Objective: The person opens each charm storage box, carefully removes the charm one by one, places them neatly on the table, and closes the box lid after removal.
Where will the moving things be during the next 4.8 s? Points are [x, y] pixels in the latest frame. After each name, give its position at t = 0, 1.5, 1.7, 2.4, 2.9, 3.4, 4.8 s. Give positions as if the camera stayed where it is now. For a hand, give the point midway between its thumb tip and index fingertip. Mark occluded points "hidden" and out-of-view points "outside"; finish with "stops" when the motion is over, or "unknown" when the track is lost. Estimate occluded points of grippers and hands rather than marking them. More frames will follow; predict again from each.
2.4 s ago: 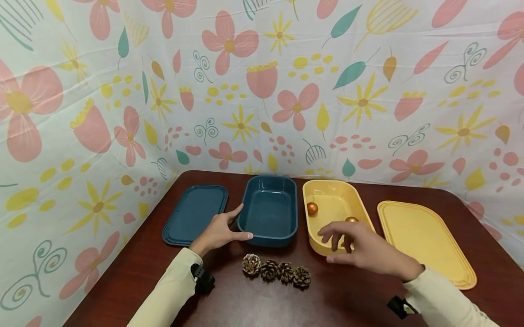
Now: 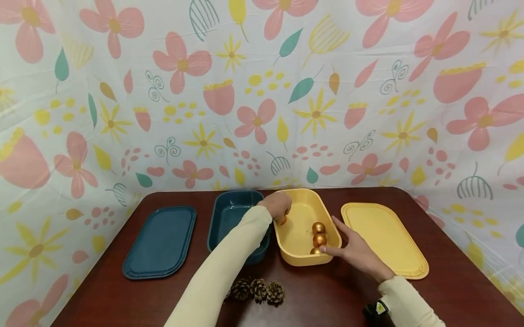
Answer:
copper-gold ball ornament: [282, 219] [294, 234] [295, 251] [297, 286] [296, 285] [300, 289] [300, 289]
left hand: [287, 218] [307, 235] [309, 255] [308, 288] [306, 288] [312, 271] [324, 249]

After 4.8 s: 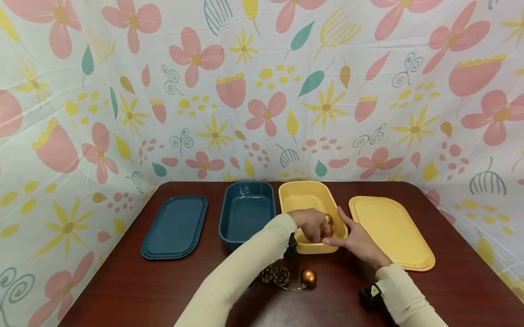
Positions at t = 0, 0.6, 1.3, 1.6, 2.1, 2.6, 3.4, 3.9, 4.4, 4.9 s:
gold ball ornament: hidden hidden [313, 227] [315, 230] [329, 260] [332, 275] [322, 275] stops
left hand: [331, 241] [329, 239] [326, 232] [329, 238] [339, 264] [343, 281] [332, 281] stops

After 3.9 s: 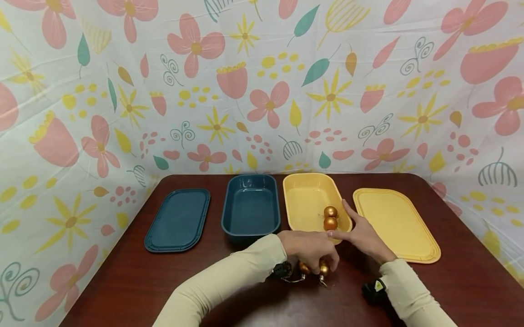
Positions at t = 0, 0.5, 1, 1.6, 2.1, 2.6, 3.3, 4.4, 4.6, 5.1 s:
left hand: [333, 275] [333, 275] [333, 276] [333, 275] [335, 276] [342, 265] [348, 217] [338, 233] [338, 231] [333, 222]

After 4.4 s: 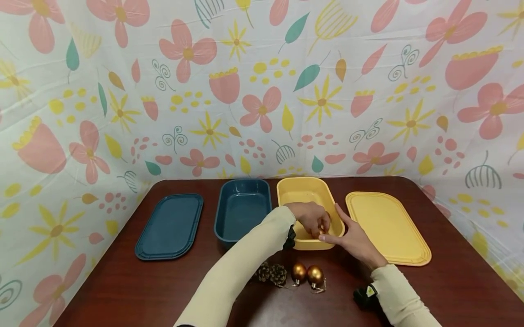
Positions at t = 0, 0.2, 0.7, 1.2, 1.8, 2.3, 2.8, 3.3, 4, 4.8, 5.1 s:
gold ball ornament: [321, 228] [320, 230] [314, 224] [316, 222] [318, 224] [322, 235] [328, 251] [334, 266] [334, 276] stops
left hand: [331, 236] [330, 234] [326, 225] [329, 221] [331, 229] [331, 235] [337, 251] [344, 269] [344, 278] stops

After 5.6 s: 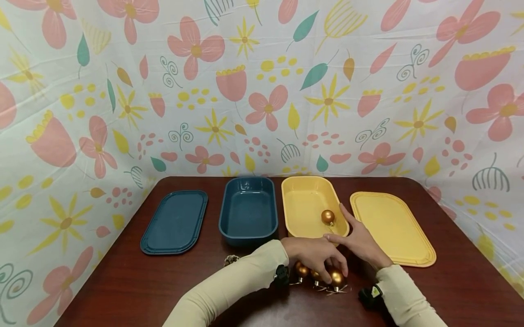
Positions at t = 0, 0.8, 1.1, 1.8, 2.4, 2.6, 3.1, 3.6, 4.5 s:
left hand: [346, 280] [346, 279] [347, 276] [345, 240] [338, 201] [336, 205] [333, 207] [337, 210] [339, 216]

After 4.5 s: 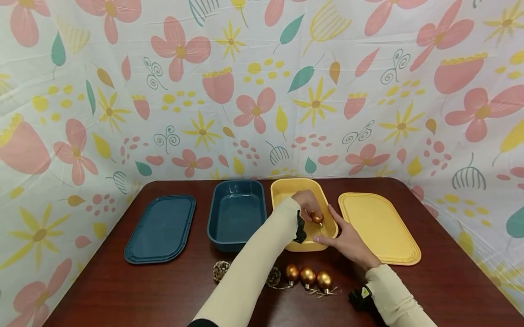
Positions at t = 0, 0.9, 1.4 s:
gold ball ornament: [317, 216] [315, 213] [329, 225]
left hand: [328, 217] [327, 210] [338, 222]

